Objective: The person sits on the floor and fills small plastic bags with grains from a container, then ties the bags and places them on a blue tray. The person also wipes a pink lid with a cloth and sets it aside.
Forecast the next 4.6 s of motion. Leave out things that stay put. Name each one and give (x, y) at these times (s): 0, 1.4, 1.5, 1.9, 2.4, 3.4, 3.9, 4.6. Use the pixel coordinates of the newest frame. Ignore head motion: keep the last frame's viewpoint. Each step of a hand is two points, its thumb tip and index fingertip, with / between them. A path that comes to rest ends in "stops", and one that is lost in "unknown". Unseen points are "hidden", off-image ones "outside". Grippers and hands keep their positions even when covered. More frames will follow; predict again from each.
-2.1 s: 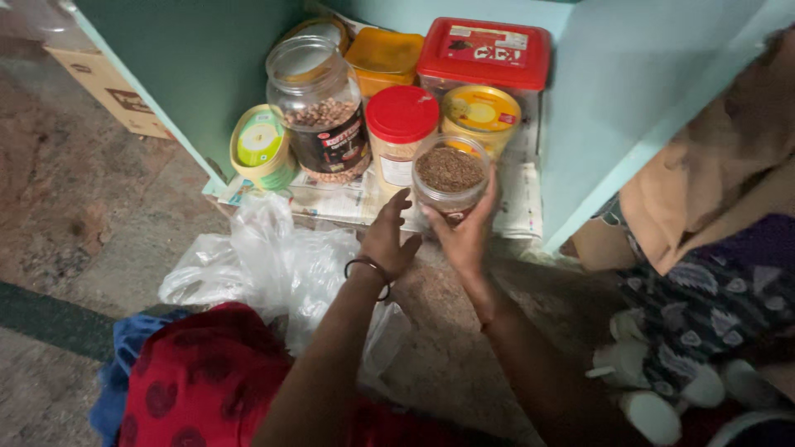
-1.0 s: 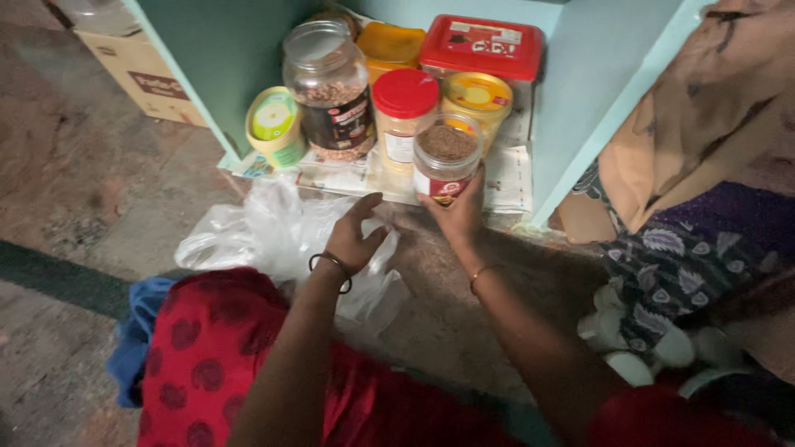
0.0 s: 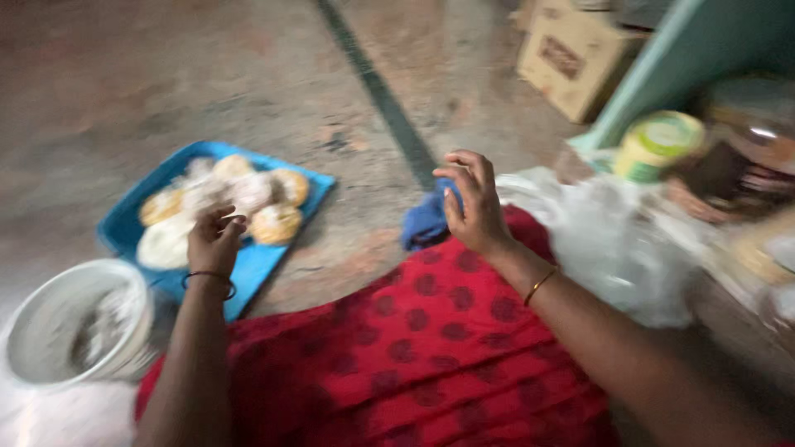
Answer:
white plastic tub: (84, 325) (102, 321) (101, 310) (204, 206) (326, 232) (320, 238) (320, 238) (336, 236)
tied bag of dark brown grains: (114, 317) (114, 317) (125, 310) (221, 222) (336, 249) (238, 199) (214, 264) (214, 261)
left hand: (235, 225)/(231, 212) (79, 359)/(49, 359) (76, 346)/(35, 341) (189, 248)/(147, 219) (296, 250)/(291, 222) (264, 232)/(251, 230) (227, 246)/(203, 270) (297, 244)/(296, 220)
right hand: (450, 194)/(442, 175) (183, 298)/(183, 295) (198, 287)/(195, 282) (296, 193)/(286, 190) (346, 239)/(343, 233) (237, 187)/(238, 177) (251, 221)/(250, 217) (343, 254)/(326, 241)

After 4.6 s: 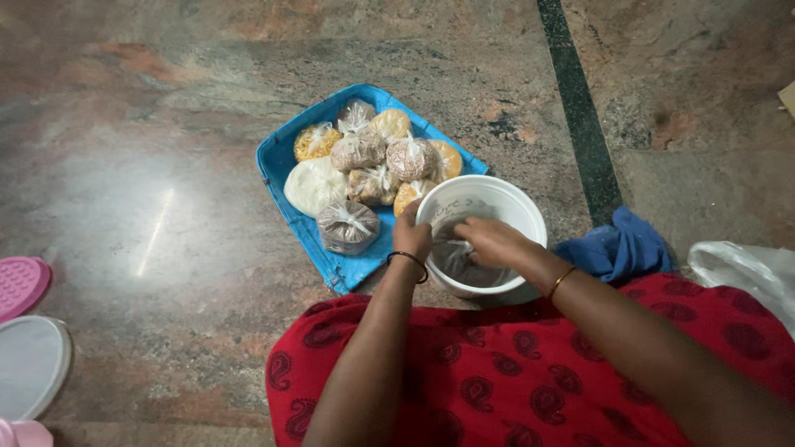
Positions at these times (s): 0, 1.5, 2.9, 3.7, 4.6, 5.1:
white plastic tub: (479, 237) (180, 284) stops
pink plastic container: (22, 435) (22, 435) (468, 223) (474, 230) (470, 218) (471, 198)
blue cloth: (617, 248) (617, 248) (617, 248) (617, 248) (582, 252) (566, 241)
left hand: (426, 228)/(430, 201) (100, 382)/(51, 403) (465, 248)/(478, 242) (501, 276)/(500, 256) (491, 245)/(484, 225) (459, 210)/(455, 191)
right hand: (475, 255)/(459, 235) (432, 247)/(418, 224) (487, 101)/(514, 52) unknown

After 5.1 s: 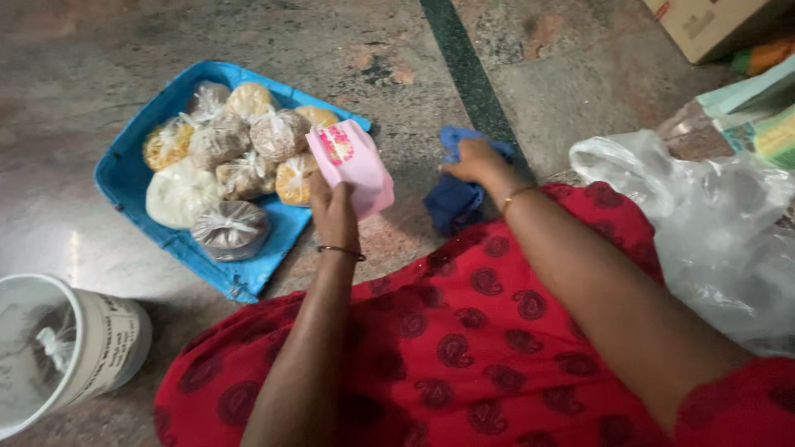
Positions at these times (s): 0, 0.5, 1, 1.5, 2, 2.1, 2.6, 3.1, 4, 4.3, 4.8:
pink plastic container: (350, 168) (364, 184) (367, 197) (346, 177) (365, 184) (332, 174) (396, 202) (391, 201) (386, 178) (347, 183) (386, 206)
blue cloth: (465, 186) (436, 184) (450, 169) (412, 186) (419, 189) (412, 189) (431, 189) (419, 197) (430, 239) (423, 197) (418, 183)
left hand: (346, 182)/(338, 162) (348, 183)/(345, 171) (352, 191)/(352, 184) (353, 181)/(360, 185) (370, 186)/(364, 179) (340, 178)/(340, 172) (402, 202)/(391, 194) (396, 195)/(389, 191) (406, 183)/(386, 175) (389, 196)/(373, 192) (370, 213)/(347, 192)
right hand: (444, 167)/(459, 148) (463, 146)/(484, 157) (467, 139)/(476, 141) (377, 202)/(376, 186) (392, 160)/(387, 145) (370, 198)/(368, 168) (412, 151)/(405, 153) (400, 169)/(398, 156) (426, 151)/(402, 163) (428, 144)/(421, 153) (400, 158)/(406, 154)

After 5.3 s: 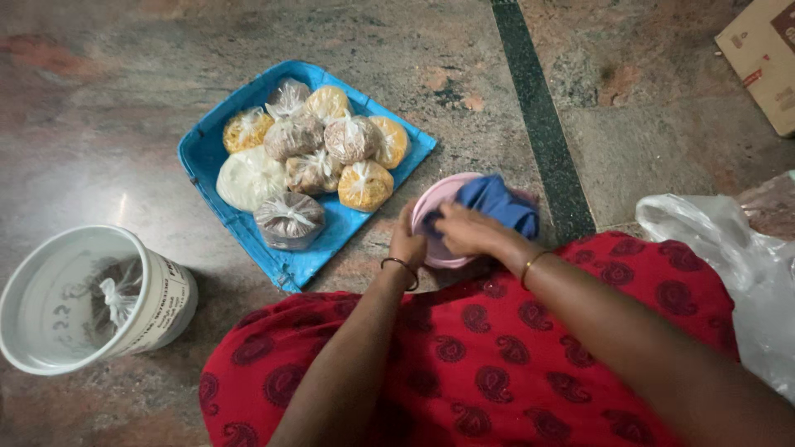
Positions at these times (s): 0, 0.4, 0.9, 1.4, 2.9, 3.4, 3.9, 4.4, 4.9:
pink plastic container: (445, 220) (445, 210) (449, 210) (450, 202) (443, 226) (447, 222) (450, 224) (445, 223) (448, 217)
blue cloth: (494, 209) (500, 203) (499, 211) (492, 228) (486, 224) (490, 230) stops
left hand: (422, 240)/(420, 202) (412, 227)/(418, 189) (414, 220)/(422, 184) (406, 216)/(416, 184) (426, 218)/(419, 184) (431, 210)/(420, 183) (433, 212)/(425, 185) (425, 206)/(419, 187) (424, 205)/(418, 187)
right hand: (445, 236)/(442, 229) (459, 216)/(450, 194) (431, 223)/(427, 200) (433, 250)/(420, 236) (446, 240)/(434, 212) (425, 232)/(417, 204) (433, 229)/(428, 201) (434, 241)/(416, 219) (429, 260)/(409, 241)

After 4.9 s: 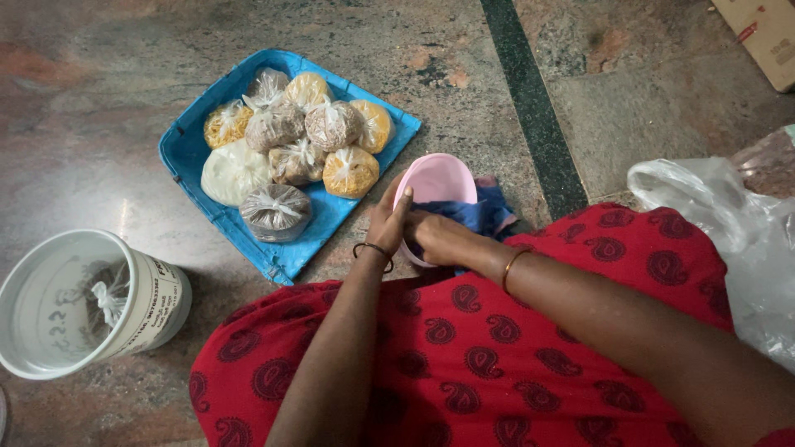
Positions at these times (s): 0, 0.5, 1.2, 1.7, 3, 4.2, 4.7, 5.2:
pink plastic container: (435, 202) (441, 202) (418, 196) (446, 194) (424, 207) (469, 167) (464, 164) (475, 159)
blue cloth: (477, 214) (483, 215) (521, 211) (521, 211) (533, 194) (565, 199) stops
tied bag of speckled beige grains: (333, 125) (333, 125) (333, 125) (333, 125) (333, 125) (345, 149) (394, 198) (414, 265)
left hand: (410, 191)/(403, 174) (418, 193)/(406, 168) (397, 187)/(373, 173) (333, 186)/(336, 188) (389, 212)/(378, 201) (362, 159)/(349, 149) (391, 201)/(383, 191) (408, 256)/(399, 250)
right hand: (418, 247)/(398, 229) (429, 233)/(430, 220) (471, 218)/(468, 191) (488, 151)/(472, 157) (493, 204)/(503, 200) (463, 170)/(465, 141) (439, 204)/(434, 189) (426, 269)/(429, 258)

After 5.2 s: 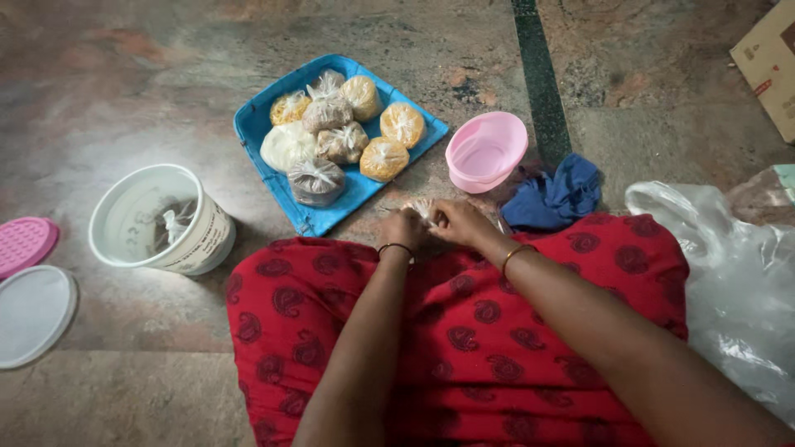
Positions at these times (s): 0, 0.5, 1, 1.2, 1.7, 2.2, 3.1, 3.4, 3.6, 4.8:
tied bag of speckled beige grains: (424, 223) (436, 244) (435, 261) (432, 261) (445, 252) (438, 251) (441, 255) (442, 256) (441, 254) (443, 245)
left hand: (421, 223)/(415, 218) (428, 241)/(420, 235) (418, 246)/(414, 245) (417, 243)/(411, 242) (431, 240)/(425, 236) (428, 240)/(423, 236) (440, 246)/(435, 240) (435, 242)/(436, 238) (430, 239)/(431, 234) (424, 241)/(416, 233)
right hand: (433, 228)/(437, 221) (437, 228)/(443, 239) (423, 228)/(427, 240) (410, 223)/(414, 237) (446, 227)/(448, 239) (448, 223)/(450, 219) (453, 239)/(451, 236) (449, 239)/(450, 234) (445, 240)/(447, 240) (461, 225)/(459, 223)

